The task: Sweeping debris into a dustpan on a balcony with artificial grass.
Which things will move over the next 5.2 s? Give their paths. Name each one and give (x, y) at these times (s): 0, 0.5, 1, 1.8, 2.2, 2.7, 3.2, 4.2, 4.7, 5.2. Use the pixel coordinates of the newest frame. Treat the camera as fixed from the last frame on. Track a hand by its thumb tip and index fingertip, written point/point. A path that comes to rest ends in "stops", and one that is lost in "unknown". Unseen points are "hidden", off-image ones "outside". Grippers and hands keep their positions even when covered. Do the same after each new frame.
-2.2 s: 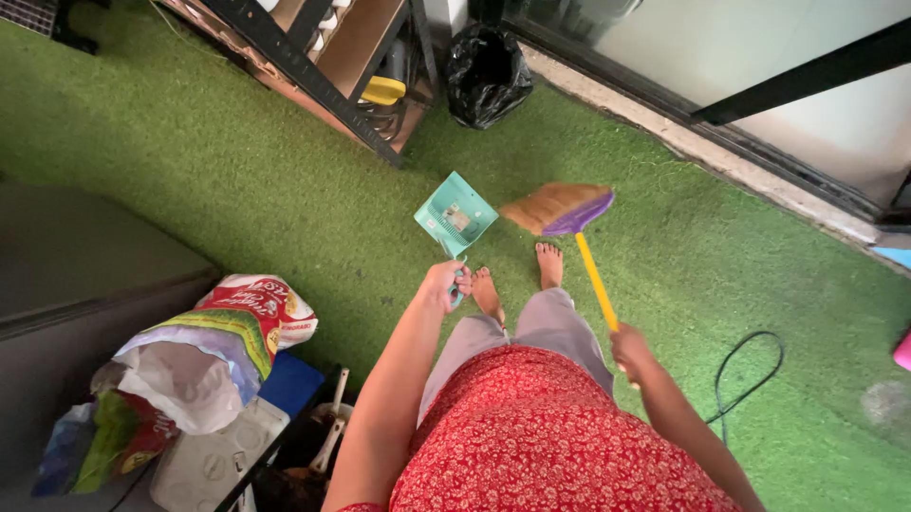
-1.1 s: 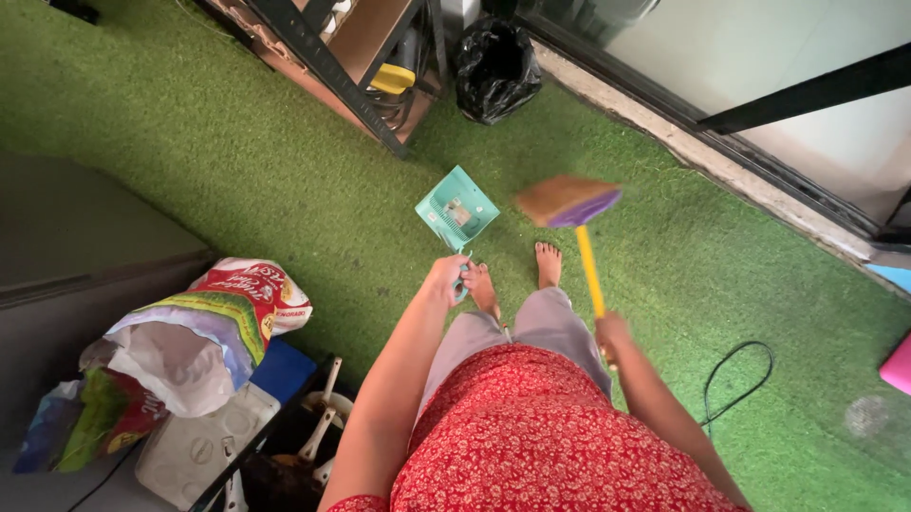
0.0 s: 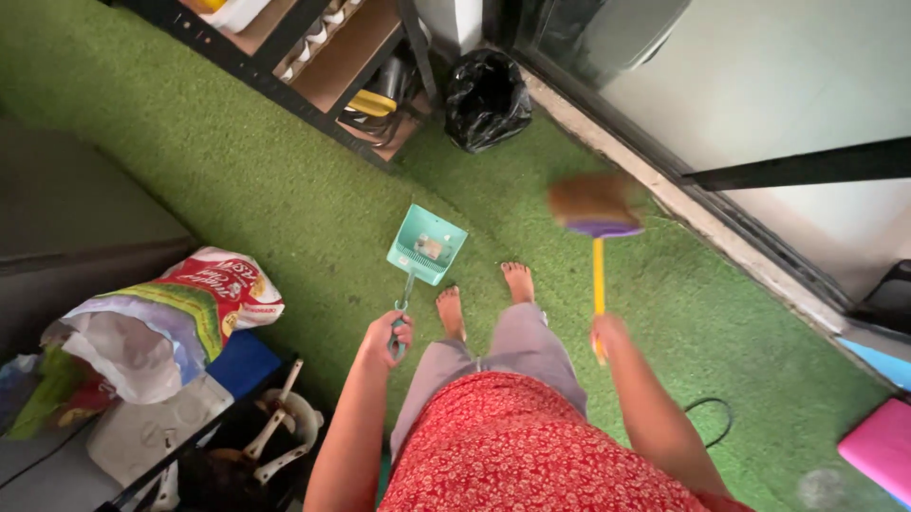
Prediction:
teal long-handled dustpan: (427, 245) (424, 237) (413, 239) (407, 242) (402, 240) (401, 244) (400, 246) (469, 127) (483, 64) (471, 51)
purple broom with yellow handle: (599, 226) (597, 172) (531, 184) (516, 176) (491, 207) (526, 168) (510, 189) (575, 223) (576, 238) (571, 241)
left hand: (401, 309)/(404, 318) (416, 303)/(420, 310) (421, 300)/(423, 305) (417, 297)/(420, 303) (418, 294)/(421, 300) (419, 291)/(427, 290) (419, 296)/(421, 303) (384, 395)/(398, 364) (408, 340)/(408, 308) (420, 309)/(415, 290)
right hand: (595, 319)/(593, 329) (608, 268)/(607, 274) (624, 282)/(620, 283) (601, 262)/(602, 268) (574, 273)/(576, 277) (588, 259)/(592, 262) (608, 276)/(607, 276) (609, 292)/(613, 301) (603, 313)/(604, 320) (605, 320)/(606, 326)

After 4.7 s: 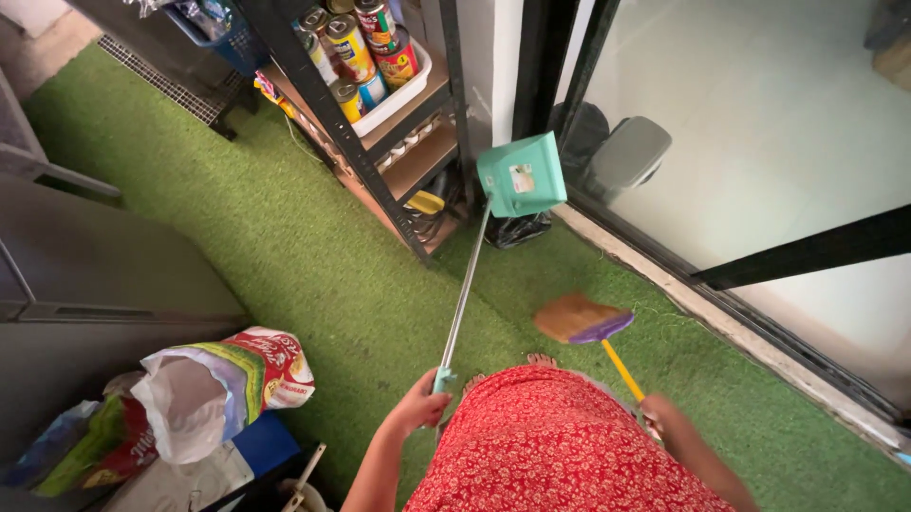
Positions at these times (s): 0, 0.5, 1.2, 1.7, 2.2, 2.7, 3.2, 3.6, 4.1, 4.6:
teal long-handled dustpan: (521, 176) (511, 171) (513, 165) (517, 157) (533, 164) (513, 234) (439, 365) (442, 452) (455, 495) (459, 505)
purple broom with yellow handle: (599, 329) (595, 330) (597, 330) (599, 330) (602, 325) (588, 275) (567, 278) (523, 347) (586, 334) (533, 379)
left hand: (450, 400)/(450, 372) (459, 378)/(455, 361) (454, 365)/(449, 351) (450, 357)/(453, 378) (460, 399)/(451, 370) (471, 496)/(467, 463) outside outside outside outside
right hand: (633, 402)/(635, 410) (636, 409)/(637, 416) (633, 406)/(634, 413) (632, 401)/(635, 408) (638, 391)/(644, 400) (673, 349)/(677, 352) (628, 343)/(626, 341) (623, 404)/(618, 402) (646, 421)/(648, 420) (662, 443)/(650, 436)

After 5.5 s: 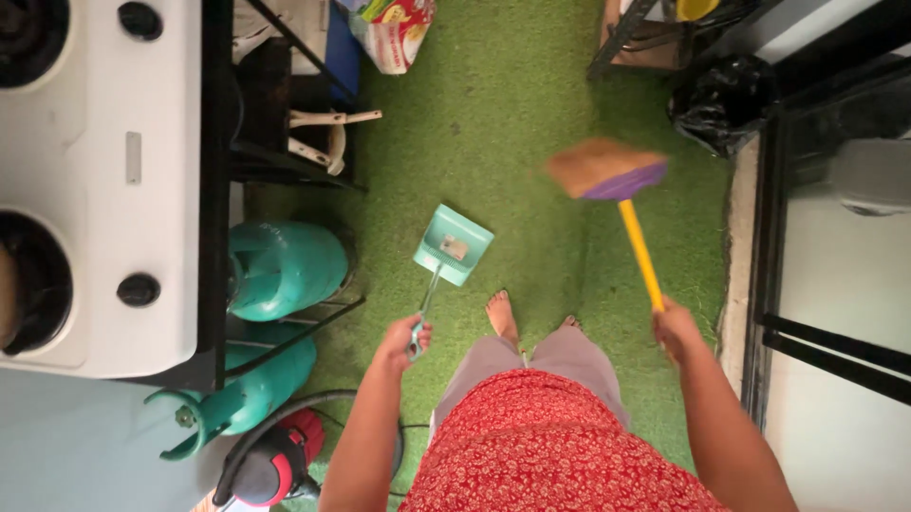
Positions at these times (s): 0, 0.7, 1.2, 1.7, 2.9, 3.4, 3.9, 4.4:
teal long-handled dustpan: (453, 245) (429, 249) (422, 241) (413, 225) (401, 203) (394, 220) (378, 268) (367, 290)
purple broom with yellow handle: (621, 183) (536, 224) (536, 219) (568, 115) (513, 123) (458, 58) (464, 189) (451, 122)
left hand: (420, 315)/(427, 326) (404, 299)/(409, 308) (401, 296)/(406, 305) (390, 289)/(396, 298) (409, 280)/(414, 285) (399, 309)/(409, 314) (401, 338)/(409, 341) (387, 384)/(393, 385)
right hand: (651, 308)/(647, 305) (612, 333)/(607, 322) (569, 309)/(568, 309) (613, 231)/(609, 226) (590, 186)/(593, 191) (578, 122)/(569, 113) (548, 224)/(554, 229) (547, 182)/(545, 181)

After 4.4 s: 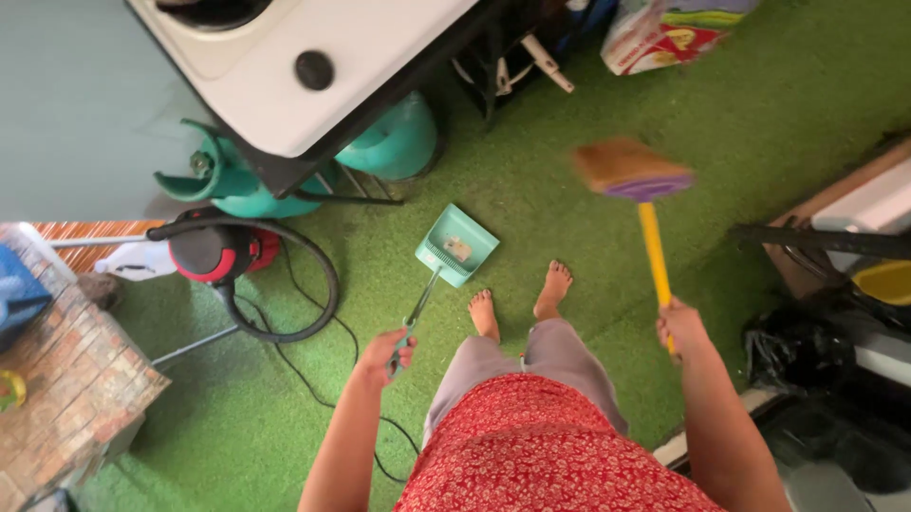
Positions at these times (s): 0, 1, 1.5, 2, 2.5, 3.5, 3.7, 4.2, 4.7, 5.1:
teal long-handled dustpan: (457, 245) (390, 270) (371, 277) (367, 284) (362, 287) (407, 245) (463, 214) (548, 175) (567, 169) (559, 169)
purple broom with yellow handle: (645, 186) (601, 154) (437, 251) (530, 163) (435, 228) (540, 194) (680, 176) (604, 214) (791, 143) (617, 179)
left hand: (403, 328)/(407, 333) (348, 361)/(353, 368) (352, 340)/(356, 350) (341, 381)/(345, 387) (343, 364)/(350, 371) (375, 345)/(379, 353) (412, 313)/(412, 321) (517, 248)/(515, 255) (506, 235)/(505, 240) (505, 228)/(506, 239)
right hand: (659, 306)/(658, 303) (602, 255)/(605, 257) (539, 328)/(532, 313) (543, 252)/(542, 259) (547, 313)/(542, 296) (605, 320)/(609, 303) (661, 300)/(665, 287) (656, 312)/(649, 318) (739, 252)/(738, 252) (666, 287)/(661, 284)

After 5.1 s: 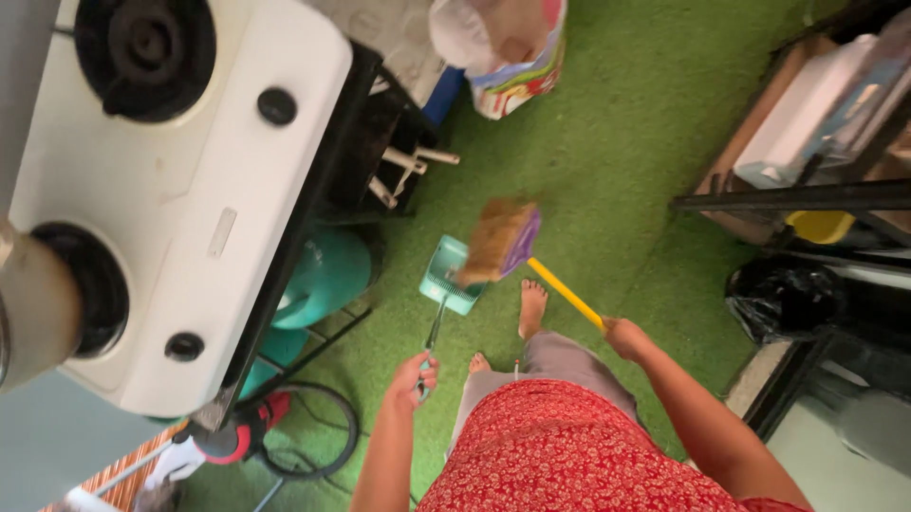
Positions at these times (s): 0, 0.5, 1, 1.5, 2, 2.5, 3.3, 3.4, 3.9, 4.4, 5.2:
teal long-handled dustpan: (453, 276) (531, 220) (643, 79) (651, 42) (652, 20) outside outside outside outside outside outside
purple broom with yellow handle: (518, 246) (619, 169) (724, 101) (718, 57) (702, 127) outside outside outside outside outside outside
left hand: (428, 351)/(432, 361) (480, 297)/(480, 308) (554, 171)/(551, 183) (578, 115)/(572, 117) (571, 80)/(562, 78) (595, 54)/(587, 53) (670, 1)/(668, 3) outside outside/(684, 2) outside/(678, 7) (656, 31)/(661, 33)
right hand: (603, 330)/(601, 323) (646, 309)/(646, 294) (701, 250)/(709, 251) (674, 179)/(677, 193) (665, 172)/(668, 178) (708, 106)/(715, 115) (791, 50)/(781, 50) (836, 30)/(817, 28) outside outside outside

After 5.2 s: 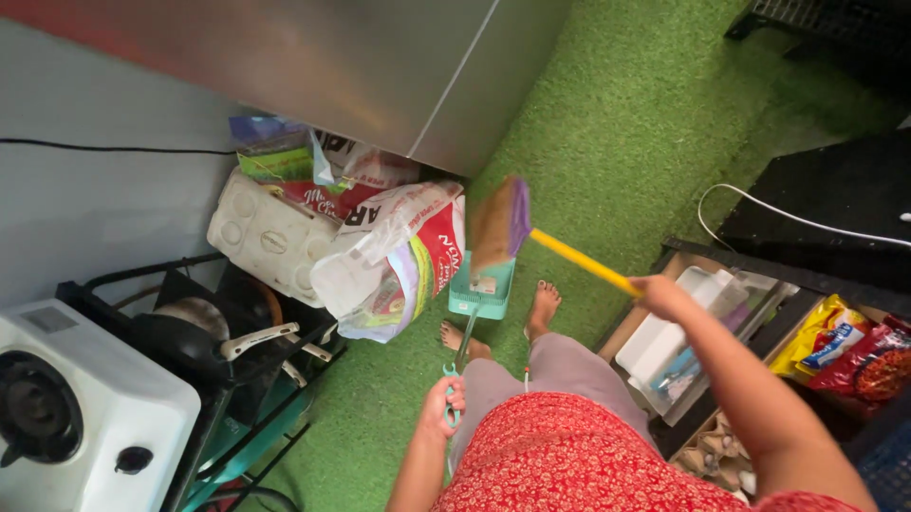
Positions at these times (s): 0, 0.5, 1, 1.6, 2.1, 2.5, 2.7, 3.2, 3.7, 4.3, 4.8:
teal long-handled dustpan: (481, 284) (475, 285) (453, 309) (388, 385) (376, 422) (365, 449) (361, 464) outside outside outside outside
purple broom with yellow handle: (517, 222) (545, 164) (561, 194) (462, 335) (549, 264) (420, 380) (392, 392) (357, 415) (353, 440) (310, 491) (336, 456)
left hand: (455, 376)/(459, 380) (465, 381)/(463, 388) (446, 403)/(445, 411) (416, 457)/(417, 466) (408, 494)/(411, 505) (405, 494)/(408, 505) (403, 502)/(407, 511) outside outside outside outside
right hand: (638, 300)/(627, 280) (586, 262)/(588, 261) (640, 314)/(636, 295) (558, 403)/(556, 387) (593, 364)/(592, 357) (517, 421)/(513, 406) (502, 419)/(492, 401) (442, 381)/(431, 368) (413, 370)/(402, 369) (383, 396)/(360, 402) (388, 426)/(397, 411)

